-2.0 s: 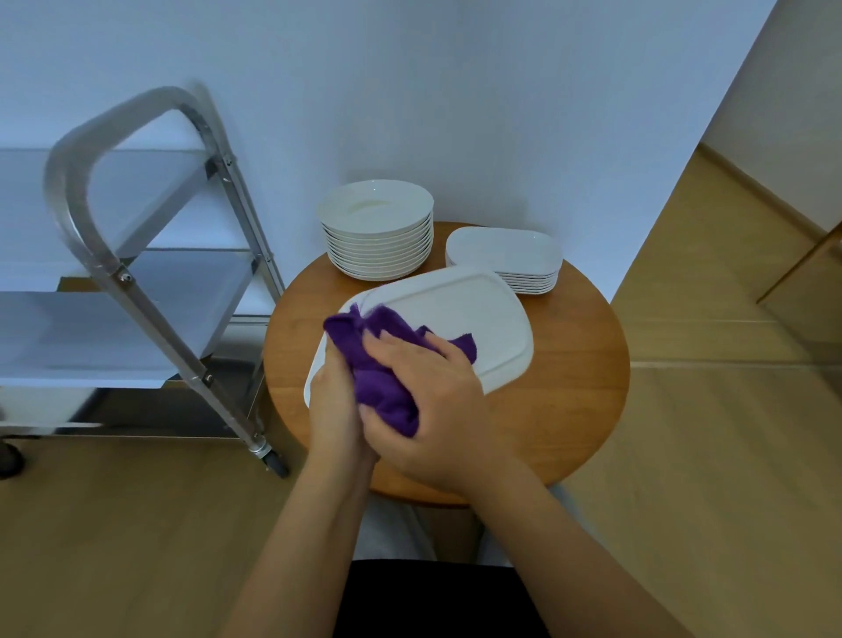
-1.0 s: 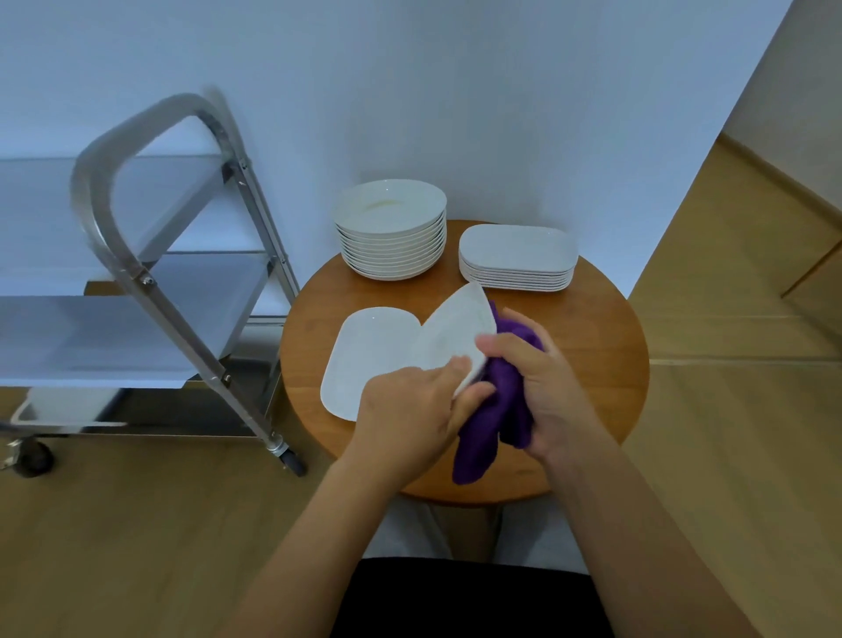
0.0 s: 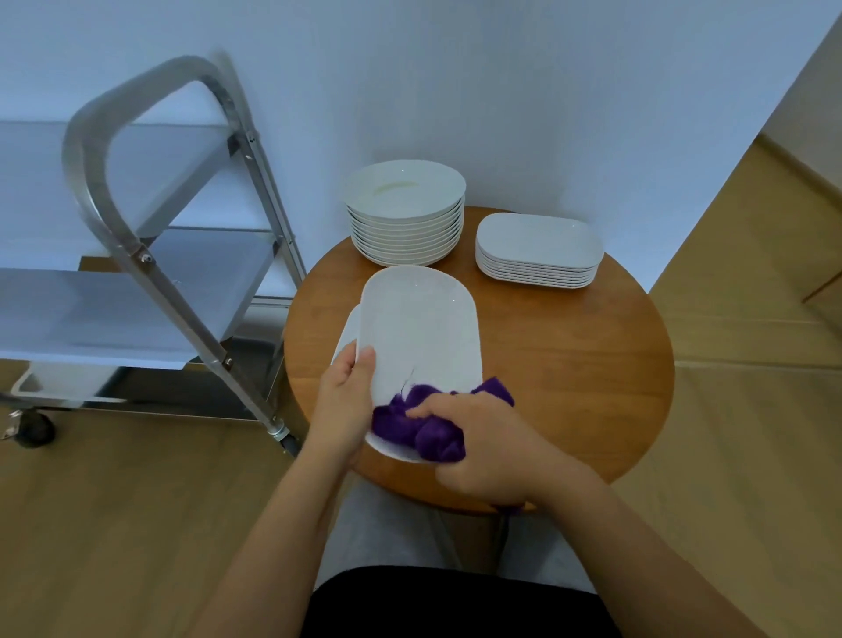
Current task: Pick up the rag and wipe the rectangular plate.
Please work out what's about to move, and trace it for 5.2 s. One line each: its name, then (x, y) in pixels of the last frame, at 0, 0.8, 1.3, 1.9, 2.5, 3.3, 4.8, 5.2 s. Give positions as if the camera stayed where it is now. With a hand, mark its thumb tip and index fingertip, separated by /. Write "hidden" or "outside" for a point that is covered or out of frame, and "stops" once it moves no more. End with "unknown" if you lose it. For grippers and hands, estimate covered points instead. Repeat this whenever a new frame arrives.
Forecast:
purple rag: (434, 424) (474, 387) (480, 380) (538, 330) (567, 337) (586, 469) (481, 391) (520, 424)
white rectangular plate: (420, 358) (380, 357) (388, 358) (371, 344) stops
white rectangular plate: (539, 241) (539, 241) (539, 241) (539, 241) (537, 238) (514, 390) (509, 396) (522, 404)
left hand: (366, 341)/(384, 339) (333, 331)/(339, 356) (359, 337)/(342, 323) (493, 239)/(481, 264) (481, 250)/(485, 251) (437, 366)/(442, 362) (397, 345)/(428, 363) (415, 352)/(439, 364)
right hand: (427, 462)/(403, 415) (464, 382)/(469, 349) (474, 374)/(480, 339) (525, 331)/(538, 297) (565, 314)/(586, 302) (583, 422)/(590, 408) (433, 433)/(399, 389) (490, 481)/(448, 460)

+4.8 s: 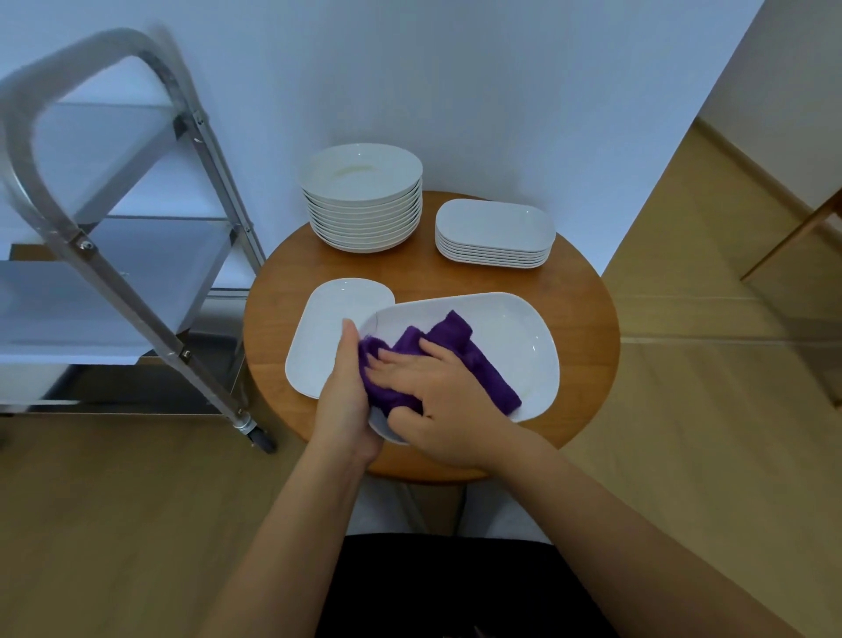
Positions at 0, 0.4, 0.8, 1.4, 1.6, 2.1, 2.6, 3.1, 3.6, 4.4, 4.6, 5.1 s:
purple rag: (434, 362) (471, 390) (532, 362) (467, 374) (467, 365) (442, 317) (541, 309) (541, 277) (482, 309) (474, 343) (480, 348) (540, 387)
white rectangular plate: (460, 366) (473, 373) (452, 368) (489, 384) (497, 412) (472, 348) (472, 332) (427, 269) (467, 273) (441, 293) (434, 278) (448, 374)
left hand: (352, 322)/(385, 339) (371, 329)/(396, 341) (347, 316)/(375, 322) (367, 320)/(401, 331) (368, 324)/(411, 339) (358, 230)/(404, 247) (355, 227)/(392, 264) (276, 205)/(314, 219) (337, 307)/(374, 296) (384, 275)/(396, 281) (385, 298)/(392, 292) (358, 371)/(385, 273)
right hand: (388, 403)/(356, 365) (443, 444)/(404, 429) (526, 418)/(497, 393) (395, 381)/(375, 327) (397, 355)/(368, 317) (383, 321)/(360, 206) (478, 290)/(462, 261) (528, 228)/(523, 226) (499, 270)/(500, 266) (479, 309)/(489, 308) (477, 325)/(478, 326) (519, 353)/(509, 370)

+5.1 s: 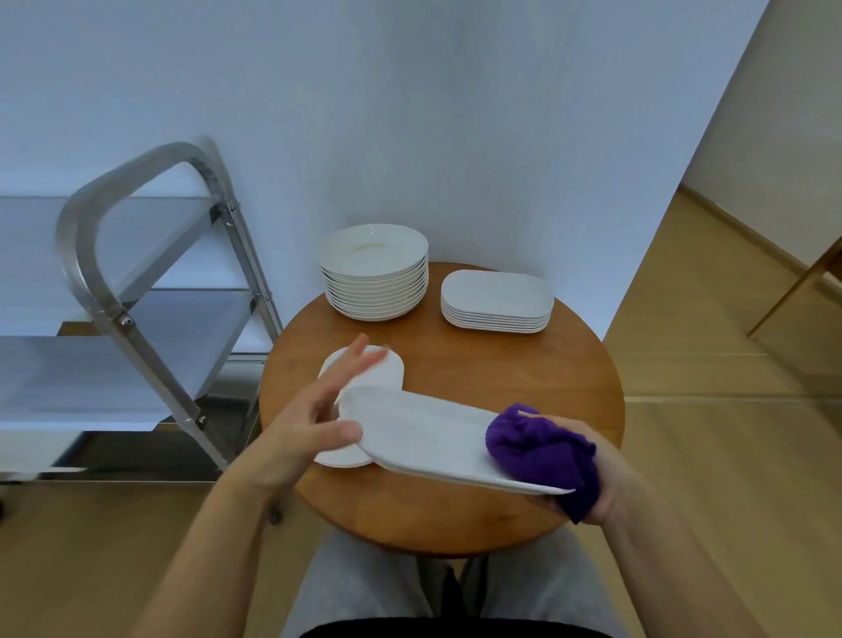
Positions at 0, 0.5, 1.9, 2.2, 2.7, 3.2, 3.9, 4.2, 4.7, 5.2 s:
purple rag: (542, 454) (571, 415) (490, 347) (513, 389) (501, 414) (486, 417) (535, 370) (534, 368) (547, 372) (565, 422)
white rectangular plate: (454, 441) (423, 402) (419, 407) (358, 376) (357, 393) (347, 383) stops
white rectangular plate: (497, 293) (497, 293) (497, 293) (497, 293) (497, 293) (497, 293) (497, 293) (501, 282) (503, 284) (495, 366)
left hand: (370, 443)/(394, 348) (377, 389)/(365, 364) (321, 381)/(355, 384) (325, 367)/(345, 378) (373, 436)/(371, 420) (377, 440)/(372, 416) (453, 305)/(451, 322) (458, 306)/(448, 321) (455, 322)/(463, 332) (412, 355)/(421, 373)
right hand: (520, 420)/(511, 437) (572, 376)/(560, 378) (470, 369)/(479, 347) (518, 357)/(515, 361) (508, 378)/(502, 385) (500, 379)/(497, 376) (532, 343)/(541, 338) (529, 342)/(538, 337) (557, 330)/(554, 345) (551, 384)/(558, 383)

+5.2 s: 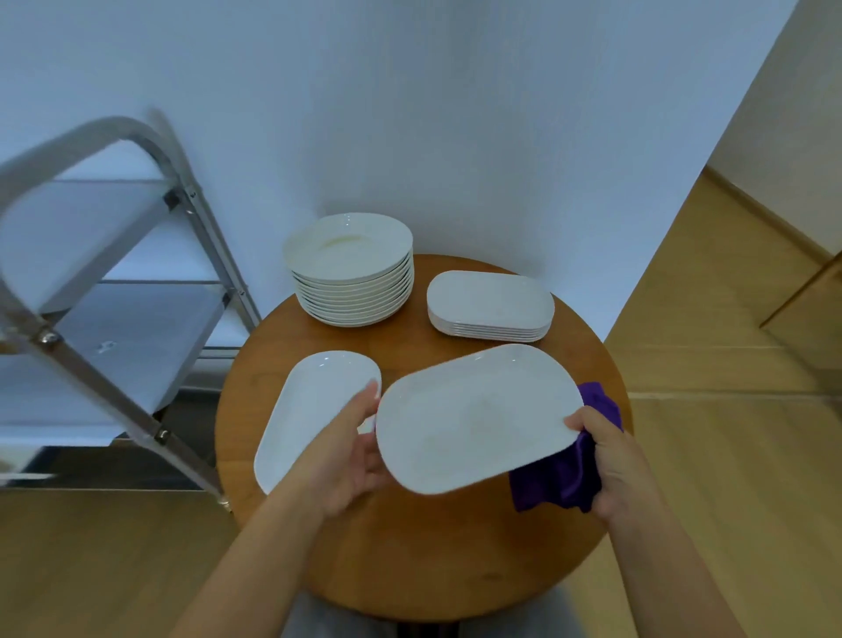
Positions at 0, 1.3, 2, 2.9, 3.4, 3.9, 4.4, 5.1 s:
purple rag: (566, 463) (372, 510) (525, 415) (417, 457) (485, 438) (533, 424) (584, 392) (482, 424)
white rectangular plate: (479, 417) (436, 456) (424, 476) (445, 592) (407, 520) (402, 486) (441, 425) (403, 456)
left hand: (384, 384)/(397, 402) (328, 429)/(370, 449) (317, 405)/(341, 421) (378, 425)/(382, 466) (296, 380)/(305, 425) (258, 391)/(275, 400) (307, 455)/(347, 436) (338, 387)/(345, 381)
right hand: (550, 418)/(559, 413) (343, 527)/(350, 495) (500, 440)/(526, 410) (399, 520)/(376, 399) (456, 489)/(446, 393) (487, 448)/(515, 388) (521, 385)/(602, 355) (438, 450)/(490, 381)

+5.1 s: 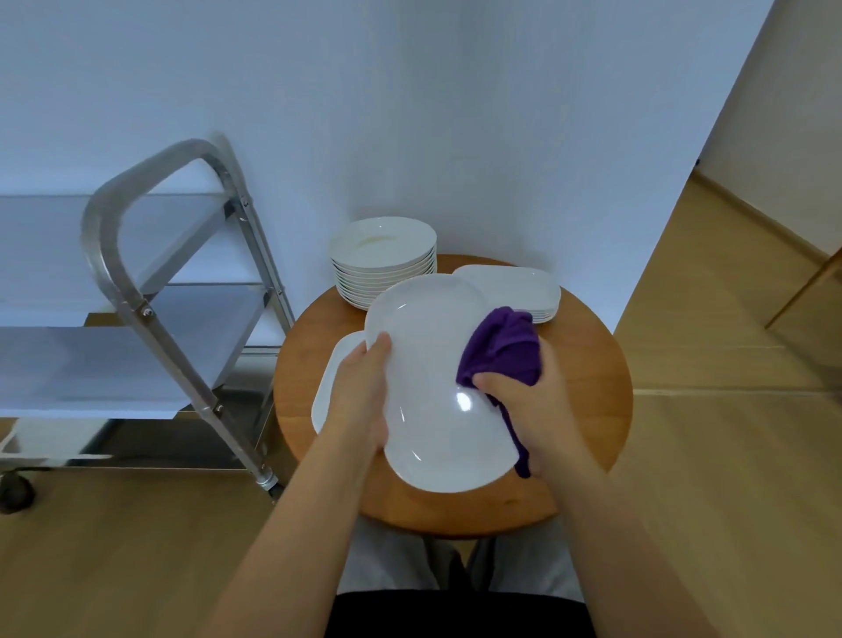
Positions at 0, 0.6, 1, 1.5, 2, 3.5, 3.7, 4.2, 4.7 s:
purple rag: (503, 358) (547, 408) (545, 411) (563, 373) (435, 350) (507, 412) (503, 404) (533, 361) (551, 365)
white rectangular plate: (442, 383) (453, 383) (472, 399) (466, 390) (466, 378) (363, 382) (354, 378) stops
left hand: (390, 333)/(393, 333) (389, 356)/(392, 355) (415, 397)/(412, 371) (416, 330)/(430, 349) (364, 330)/(398, 353) (378, 432)/(377, 421) (388, 381)/(388, 377) (461, 303)/(459, 319) (470, 304)/(464, 310)
right hand: (470, 375)/(508, 328) (513, 395)/(541, 393) (518, 384)/(510, 403) (552, 361)/(560, 336) (398, 386)/(421, 335) (508, 380)/(512, 377) (506, 374)/(509, 370) (535, 336)/(538, 332) (553, 340)/(556, 338)

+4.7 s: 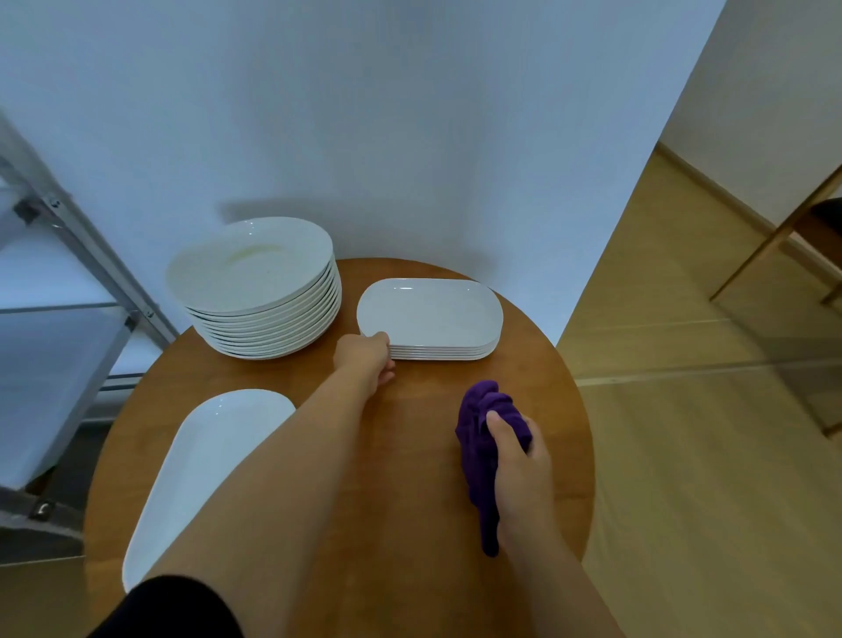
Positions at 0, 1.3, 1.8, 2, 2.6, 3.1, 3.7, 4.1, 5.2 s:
purple rag: (487, 445) (507, 472) (490, 583) (578, 502) (299, 525) outside (259, 637) (187, 570) (409, 615)
white rectangular plate: (430, 312) (441, 389) (396, 506) (350, 523) (365, 601) (278, 596) outside outside (330, 570)
left hand: (385, 337)/(380, 343) (381, 428)/(380, 443) (303, 488)/(320, 470) (216, 486)/(260, 480) (191, 532)/(270, 517) (82, 531)/(193, 498) (124, 514)/(213, 547) (35, 617)/(186, 550) (250, 546)/(322, 543)
right hand: (488, 409)/(494, 401) (512, 411)/(529, 411) (465, 510)/(472, 491) (539, 481)/(585, 450) (227, 594)/(254, 492) outside outside/(209, 566) outside/(108, 517) (365, 558)/(389, 511)

